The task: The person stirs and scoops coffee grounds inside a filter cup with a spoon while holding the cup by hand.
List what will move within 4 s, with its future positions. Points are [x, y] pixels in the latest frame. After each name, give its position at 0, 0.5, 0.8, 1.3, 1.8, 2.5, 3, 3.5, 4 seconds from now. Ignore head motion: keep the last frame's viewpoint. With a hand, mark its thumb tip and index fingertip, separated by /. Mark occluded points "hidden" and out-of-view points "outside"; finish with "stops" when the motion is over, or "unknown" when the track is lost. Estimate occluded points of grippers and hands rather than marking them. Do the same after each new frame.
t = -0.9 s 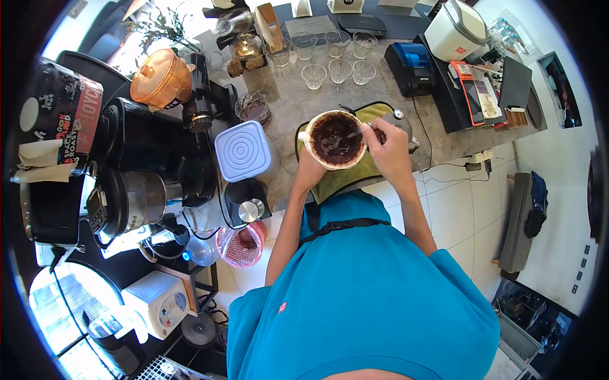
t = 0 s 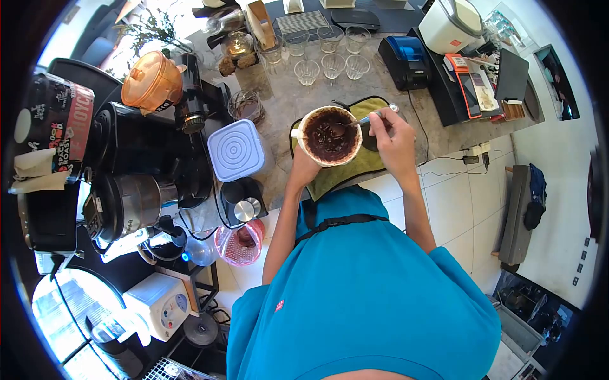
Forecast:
metal spoon: [358, 123] [354, 123] [355, 128] [350, 129] [351, 128] [344, 134] [346, 131] [353, 126] [353, 129]
right hand: [371, 116]/[371, 124] [373, 113]/[372, 121] [366, 118]/[369, 128] [364, 120]/[367, 125] [365, 118]/[369, 125] [350, 134]/[353, 131] [353, 129]/[357, 128] [371, 113]/[372, 122] [366, 119]/[370, 130]

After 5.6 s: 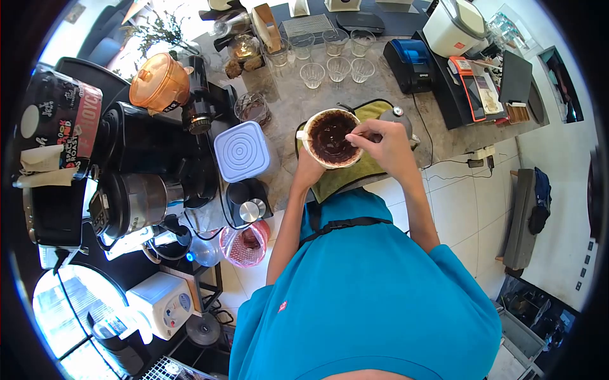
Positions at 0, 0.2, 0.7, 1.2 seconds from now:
metal spoon: [344, 141] [343, 133] [344, 134] [355, 133]

